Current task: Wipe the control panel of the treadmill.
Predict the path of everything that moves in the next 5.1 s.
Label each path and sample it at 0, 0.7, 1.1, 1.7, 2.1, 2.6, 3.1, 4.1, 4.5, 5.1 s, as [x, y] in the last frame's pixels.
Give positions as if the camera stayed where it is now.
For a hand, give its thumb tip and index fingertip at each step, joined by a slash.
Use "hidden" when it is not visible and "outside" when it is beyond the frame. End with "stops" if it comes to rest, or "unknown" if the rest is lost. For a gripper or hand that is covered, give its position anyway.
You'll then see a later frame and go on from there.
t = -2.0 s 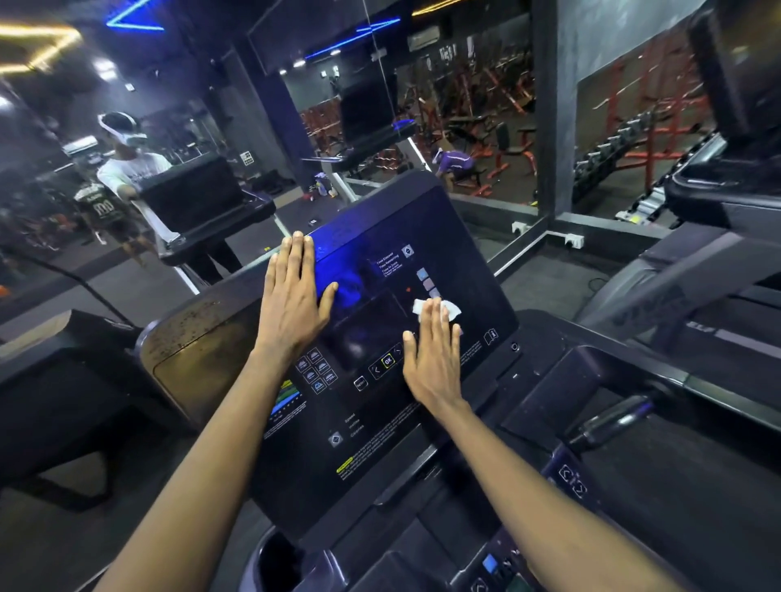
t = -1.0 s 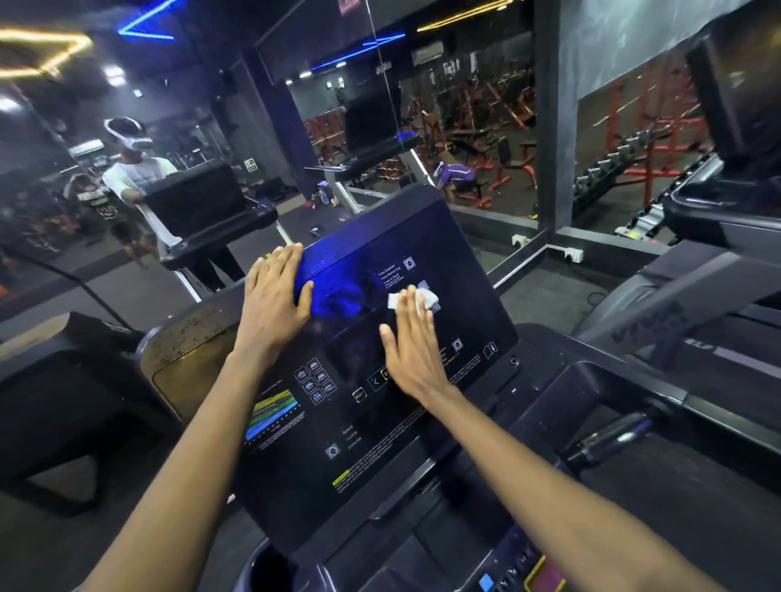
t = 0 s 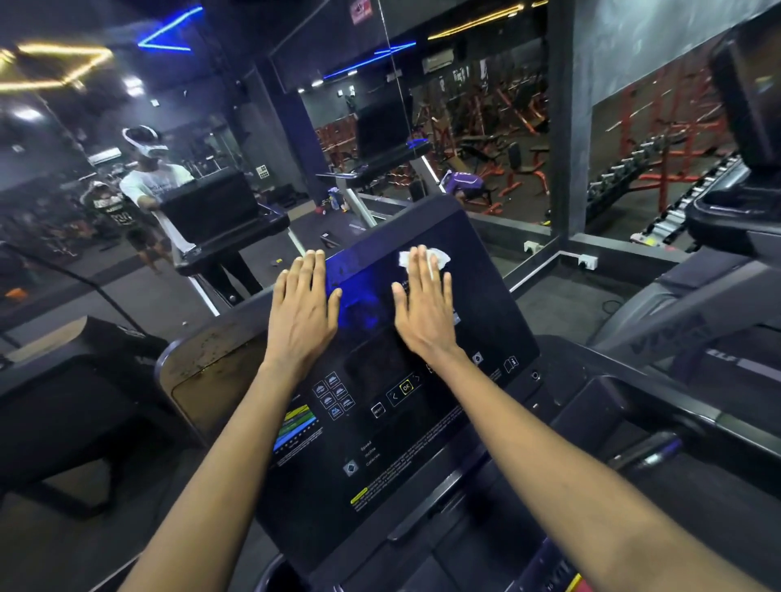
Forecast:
white cleaning wipe: [423, 259] [423, 235] [422, 210] [408, 220] [438, 223] [457, 217] [460, 250] [479, 237] [470, 294] [520, 344]
left hand: [334, 292]/[313, 257] [358, 279]/[336, 245] [364, 271]/[338, 242] [369, 262]/[341, 241] [375, 259]/[345, 238] [383, 256]/[363, 225] [385, 255]/[375, 219] [403, 266]/[383, 222] [407, 266]/[389, 224] [425, 281]/[395, 234]
right hand: [400, 285]/[418, 252] [402, 262]/[415, 227] [416, 242]/[409, 207] [411, 242]/[412, 217] [420, 253]/[434, 230] [428, 243]/[453, 219] [426, 279]/[451, 252] [455, 265]/[477, 243] [459, 321]/[477, 294] [484, 356]/[513, 335]

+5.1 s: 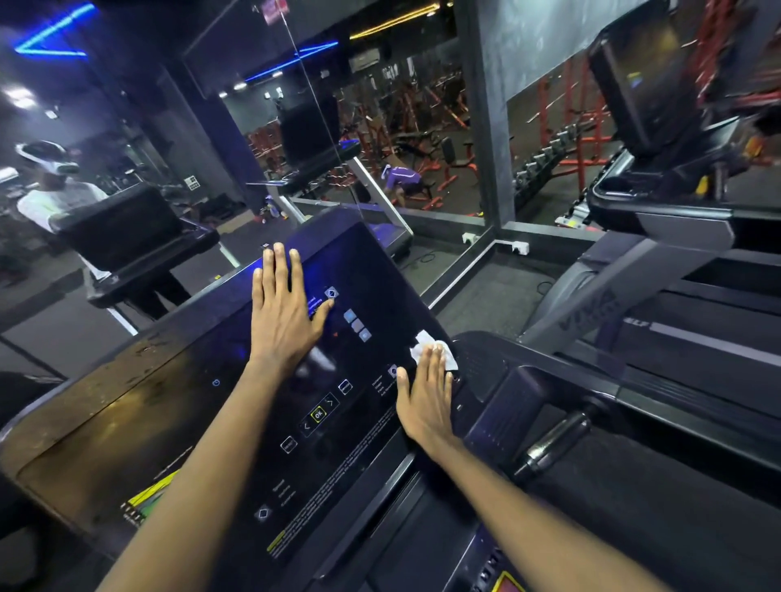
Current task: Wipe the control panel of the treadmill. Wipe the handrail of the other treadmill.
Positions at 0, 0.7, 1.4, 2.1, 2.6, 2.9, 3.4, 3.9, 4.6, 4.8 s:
white cleaning wipe: [433, 350] [417, 315] [439, 379] [397, 390] [419, 441] [441, 436] [622, 440] outside hidden hidden
left hand: [327, 300]/[288, 255] [356, 334]/[334, 282] [358, 359]/[345, 309] [346, 370]/[337, 327] [346, 373]/[338, 333] [345, 373]/[341, 341] [474, 367]/[482, 345] [713, 335]/[725, 302] outside outside
right hand: [399, 368]/[426, 342] [397, 338]/[415, 311] [413, 408]/[435, 378] [400, 426]/[396, 384] [420, 449]/[417, 442] [452, 439]/[441, 434] [628, 418]/[618, 424] outside unknown

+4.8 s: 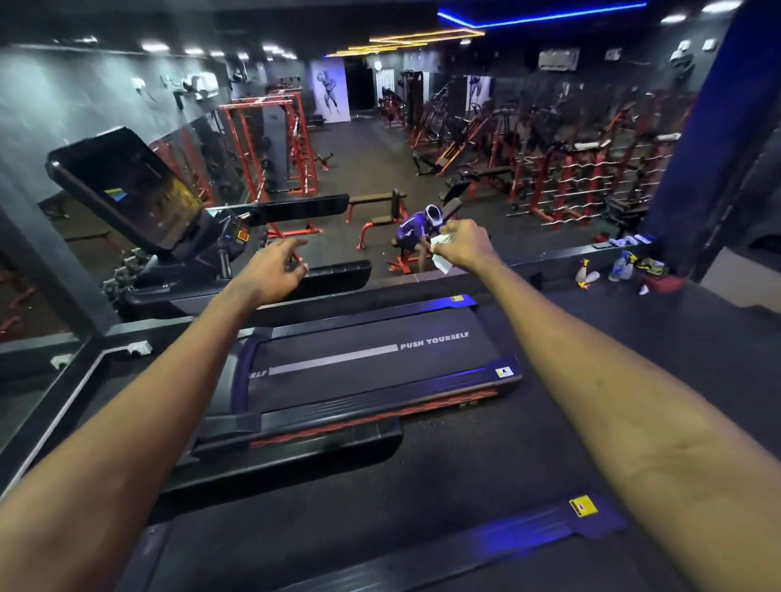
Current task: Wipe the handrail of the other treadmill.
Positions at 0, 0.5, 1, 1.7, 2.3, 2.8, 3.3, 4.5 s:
white cleaning wipe: [441, 253] [439, 212] [421, 195] [401, 204] [384, 229] [358, 221] [331, 222] [290, 221]
left hand: [305, 266]/[304, 241] [326, 231]/[325, 212] [339, 214]/[333, 198] [341, 225]/[327, 215] [336, 248]/[324, 237] [321, 248]/[307, 238] [308, 250]/[292, 245] [315, 243]/[300, 247]
right hand: [434, 248]/[438, 235] [433, 209]/[441, 197] [418, 192]/[418, 183] [402, 201]/[396, 195] [387, 227]/[379, 222] [360, 219]/[351, 212] [332, 218]/[322, 213] [292, 218]/[280, 221]

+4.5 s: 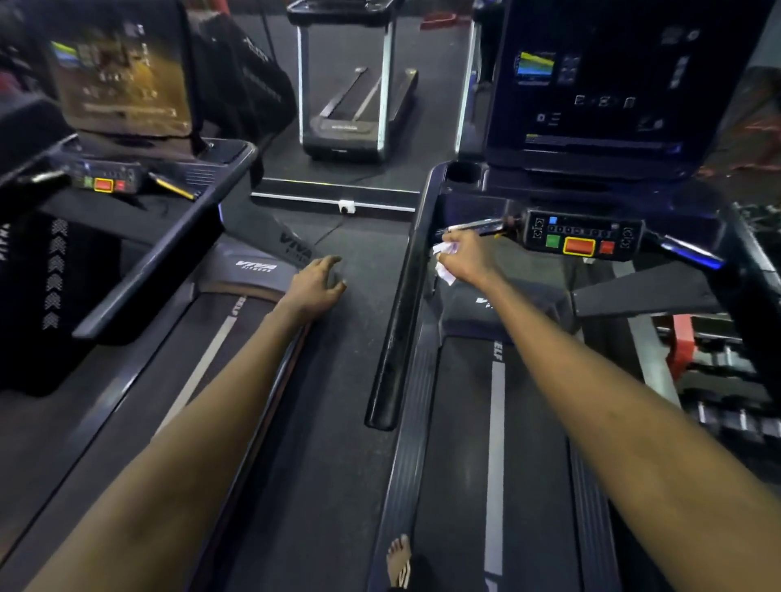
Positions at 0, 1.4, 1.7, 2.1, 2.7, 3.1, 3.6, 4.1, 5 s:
white cleaning wipe: [445, 260] [386, 360] [385, 368] [384, 403] [400, 391] [403, 394] [405, 392] [401, 370] [371, 347]
left hand: [342, 285]/[335, 262] [354, 424]/[346, 420] [341, 439]/[334, 434] [348, 428]/[346, 422] [366, 419]/[367, 413] [370, 415]/[369, 412] [371, 416]/[371, 412] [371, 417]/[369, 414] [345, 430]/[350, 427]
right hand: [442, 258]/[444, 244] [388, 392]/[376, 365] [391, 395]/[376, 370] [400, 437]/[379, 406] [405, 426]/[396, 386] [397, 417]/[401, 389] [402, 411]/[392, 394] [402, 385]/[395, 371] [370, 369]/[375, 371]

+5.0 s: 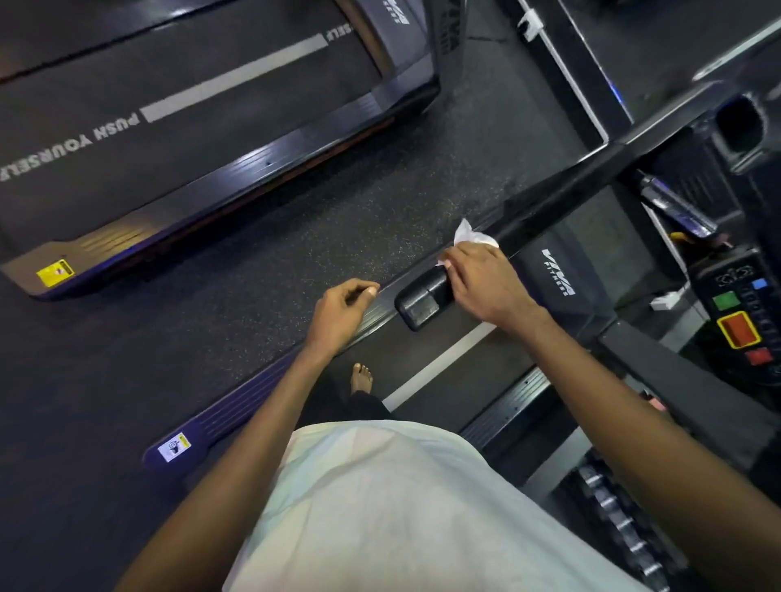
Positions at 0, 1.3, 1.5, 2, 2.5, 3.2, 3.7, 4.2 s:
white cleaning wipe: [470, 239] [494, 257] [489, 268] [476, 290] [503, 277] [547, 229] [546, 223] [555, 235]
left hand: [373, 290]/[379, 290] [421, 287]/[423, 280] [424, 286]/[431, 276] [456, 285]/[456, 254] [479, 282]/[458, 251] [484, 288]/[456, 252] [493, 283]/[458, 261] [482, 272]/[458, 264]
right hand: [449, 260]/[448, 263] [488, 279]/[495, 258] [484, 291]/[494, 272] [470, 294]/[475, 282] [511, 280]/[516, 263] [528, 256]/[532, 222] [511, 252]/[516, 219] [528, 242]/[551, 232]

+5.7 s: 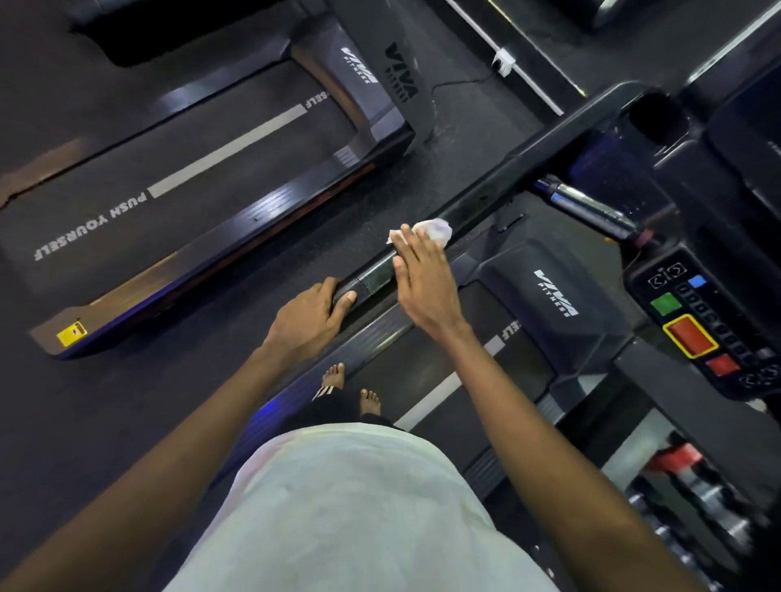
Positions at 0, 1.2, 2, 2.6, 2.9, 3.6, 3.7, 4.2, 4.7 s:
white cleaning wipe: [423, 233] [414, 209] [444, 232] [458, 250] [457, 248] [460, 212] [469, 204] [466, 206] [492, 213]
left hand: [351, 293]/[340, 292] [351, 293]/[353, 276] [377, 266]/[371, 251] [402, 271]/[384, 241] [415, 269]/[394, 232] [421, 266]/[397, 229] [427, 262]/[401, 224] stops
right hand: [401, 256]/[401, 232] [402, 225]/[403, 228] [413, 242]/[450, 227] [450, 252]/[453, 245] [449, 254]/[452, 246] [457, 233]/[452, 207] [458, 226]/[456, 200] [455, 227]/[467, 199] [472, 210]/[485, 217]

